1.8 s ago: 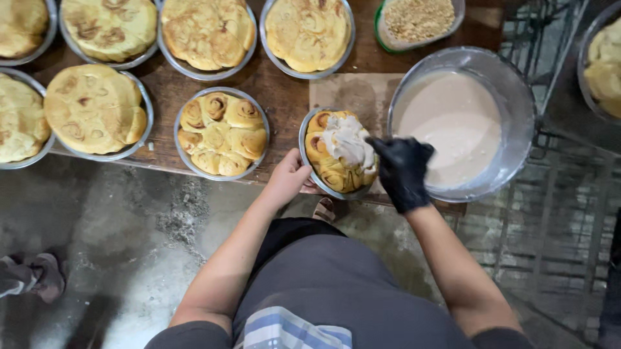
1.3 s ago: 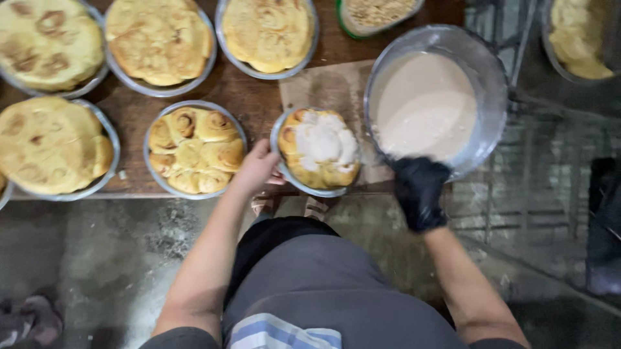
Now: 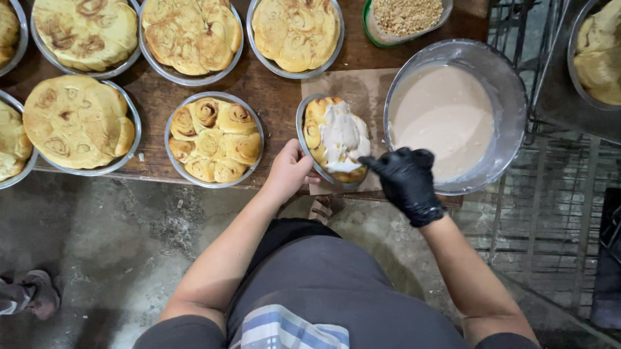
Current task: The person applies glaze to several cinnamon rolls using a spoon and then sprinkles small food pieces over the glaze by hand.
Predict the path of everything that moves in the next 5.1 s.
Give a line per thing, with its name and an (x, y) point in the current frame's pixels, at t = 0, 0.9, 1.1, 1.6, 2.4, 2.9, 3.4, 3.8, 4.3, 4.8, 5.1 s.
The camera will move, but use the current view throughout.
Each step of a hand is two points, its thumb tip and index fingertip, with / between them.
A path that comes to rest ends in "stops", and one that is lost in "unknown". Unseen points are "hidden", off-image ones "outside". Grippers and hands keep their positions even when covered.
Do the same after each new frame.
metal spoon: (355, 161) (405, 135) (357, 151) (351, 161) (403, 138) (348, 160) (354, 156) (346, 179) (413, 150) (348, 158) (344, 149)
left hand: (310, 158)/(311, 155) (307, 175)/(310, 167) (317, 168)/(318, 160) (312, 164)/(316, 156) (291, 159)/(292, 154) (315, 173)/(316, 169) (308, 171)/(310, 167) (300, 166)/(305, 159) (287, 157)/(281, 144) (307, 171)/(307, 164) (312, 167)/(314, 160)
right hand: (385, 173)/(361, 160) (415, 159)/(406, 146) (376, 168)/(365, 153) (385, 173)/(364, 162) (424, 152)/(415, 144) (362, 184)/(348, 162) (373, 178)/(356, 161) (378, 190)/(358, 170) (436, 159)/(428, 152) (374, 160)/(365, 155) (368, 165)/(353, 148)

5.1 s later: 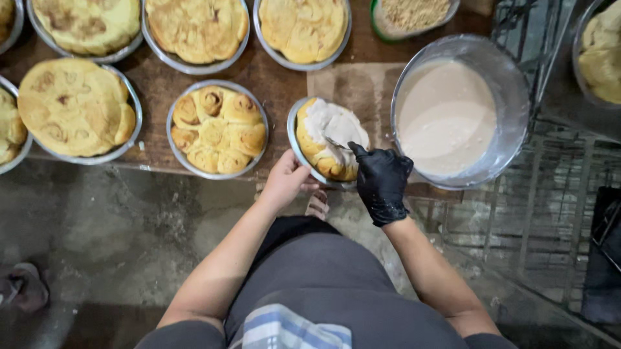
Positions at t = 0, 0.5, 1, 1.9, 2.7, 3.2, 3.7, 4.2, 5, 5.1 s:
round metal pan of cinnamon rolls: (328, 142) (326, 141) (323, 141) (325, 147) (330, 140) (325, 141) (326, 144) (316, 148) (325, 151) (326, 152)
metal spoon: (342, 146) (347, 171) (402, 138) (343, 176) (408, 148) (353, 169) (358, 168) (336, 155) (443, 170) (458, 168)
left hand: (308, 165)/(310, 158) (307, 163)/(309, 156) (284, 173)/(279, 158) (300, 167)/(298, 161) (297, 181)/(301, 173) (310, 170)/(312, 158) (307, 168)/(309, 158) (294, 171)/(299, 158) (299, 182)/(301, 169) (304, 183)/(309, 176)
right hand: (365, 163)/(350, 146) (378, 188)/(368, 179) (413, 159)/(403, 145) (367, 187)/(352, 175) (423, 158)/(417, 151) (376, 181)/(359, 164) (378, 179)/(359, 165) (370, 176)/(350, 151) (445, 198)/(440, 186) (470, 184)/(468, 173)

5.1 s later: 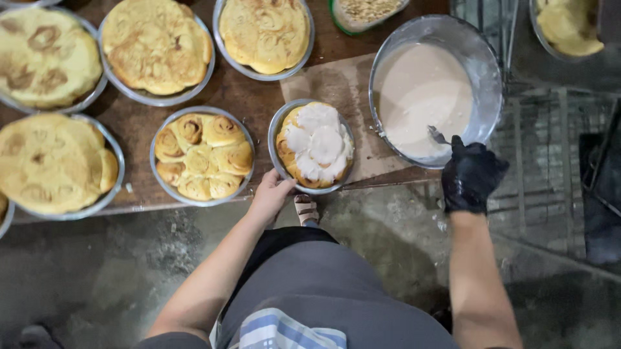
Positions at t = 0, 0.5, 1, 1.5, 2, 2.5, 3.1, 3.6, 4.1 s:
round metal pan of cinnamon rolls: (311, 145) (273, 162) (219, 163) (263, 104) (301, 62) (282, 70) (282, 79) (270, 77) (238, 77)
pinch of chopped nuts: hidden hidden hidden hidden hidden (267, 46) (256, 60) (233, 54) hidden
left hand: (296, 179)/(299, 171) (250, 212)/(250, 195) (198, 217)/(192, 199) (235, 148)/(235, 130) (275, 104)/(273, 89) (264, 115)/(260, 105) (260, 131)/(257, 119) (248, 133)/(244, 117) (224, 140)/(217, 126)
right hand: (456, 153)/(453, 142) (417, 85)/(417, 78) (360, 1)/outside outside outside (295, 55)/(276, 49) (271, 31)/(228, 38) (262, 29)/(226, 23) (208, 85)/(166, 78)

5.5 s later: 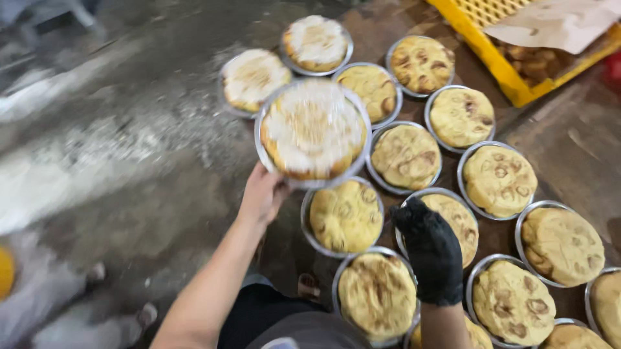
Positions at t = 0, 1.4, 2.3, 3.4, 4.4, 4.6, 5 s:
round metal pan of cinnamon rolls: (312, 133) (255, 93) hidden hidden hidden hidden hidden
round metal pan of cinnamon rolls: hidden (306, 161) (403, 185) outside outside outside outside
left hand: (283, 170)/(282, 155) (271, 156)/(273, 138) (356, 203)/(371, 191) outside outside outside outside
right hand: (434, 222)/(416, 206) (458, 255)/(458, 239) outside outside outside outside outside

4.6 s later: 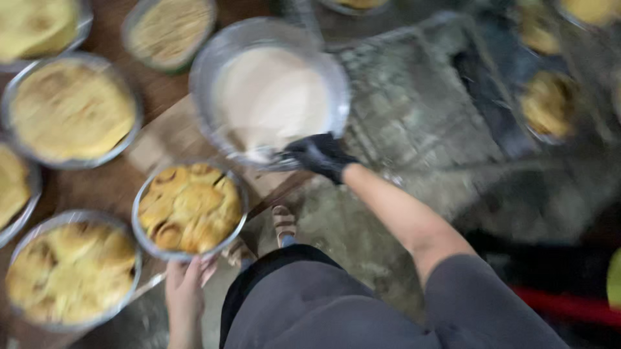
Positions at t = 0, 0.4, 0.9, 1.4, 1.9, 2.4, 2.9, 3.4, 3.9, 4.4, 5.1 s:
metal spoon: (281, 155) (262, 170) (237, 186) (251, 181) (257, 209) (281, 140) (231, 175) (230, 190) (268, 186) (291, 131) (232, 177)
round metal pan of cinnamon rolls: (190, 209) (225, 195) (234, 188) (242, 194) (237, 187) (230, 191) (230, 186) (230, 191) (243, 178) (234, 165) (231, 180)
left hand: (195, 259)/(193, 249) (211, 235)/(213, 229) (215, 229)/(214, 221) (201, 216)/(199, 215) (187, 179)/(183, 174) (222, 246)/(222, 242) (226, 226)/(223, 221) (219, 228)/(218, 222) (217, 212)/(217, 206) (240, 218)/(239, 214) (245, 217)/(240, 207)
right hand: (294, 155)/(286, 151) (298, 180)/(278, 168) (268, 190)/(253, 182) (286, 186)/(263, 172) (290, 212)/(262, 198) (304, 141)/(294, 136) (265, 162)/(263, 161) (269, 190)/(241, 181) (305, 187)/(278, 176) (311, 133)/(302, 130) (263, 182)/(244, 177)

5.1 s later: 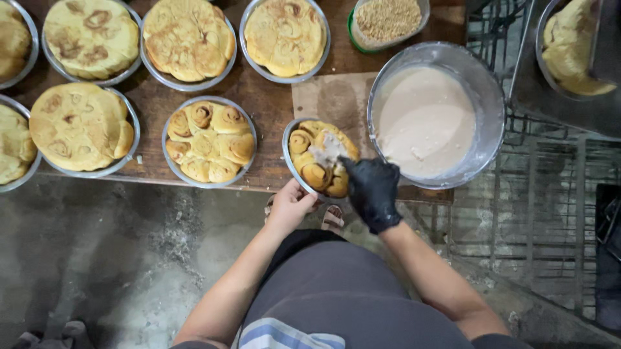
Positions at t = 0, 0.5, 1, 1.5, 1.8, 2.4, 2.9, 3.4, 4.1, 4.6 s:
metal spoon: (336, 153) (335, 160) (405, 151) (353, 153) (348, 155) (348, 164) (398, 150) (345, 166) (347, 174) (403, 162)
round metal pan of cinnamon rolls: (321, 158) (319, 155) (327, 155) (330, 155) (329, 157) (331, 156) (333, 156) (327, 156) (325, 157) (322, 144)
left hand: (315, 193)/(315, 183) (311, 186)/(313, 176) (289, 171)/(291, 165) (311, 184)/(310, 182) (315, 184)/(316, 176) (321, 181)/(321, 173) (294, 178)/(293, 169) (310, 183)/(310, 176) (310, 182)/(310, 173) (294, 184)/(291, 175)
right hand: (353, 173)/(341, 159) (355, 186)/(343, 167) (423, 160)/(414, 157) (367, 170)/(358, 160) (368, 170)/(356, 157) (366, 190)/(356, 172) (415, 163)/(405, 153) (366, 190)/(353, 170) (364, 198)/(356, 176) (423, 173)/(413, 168)

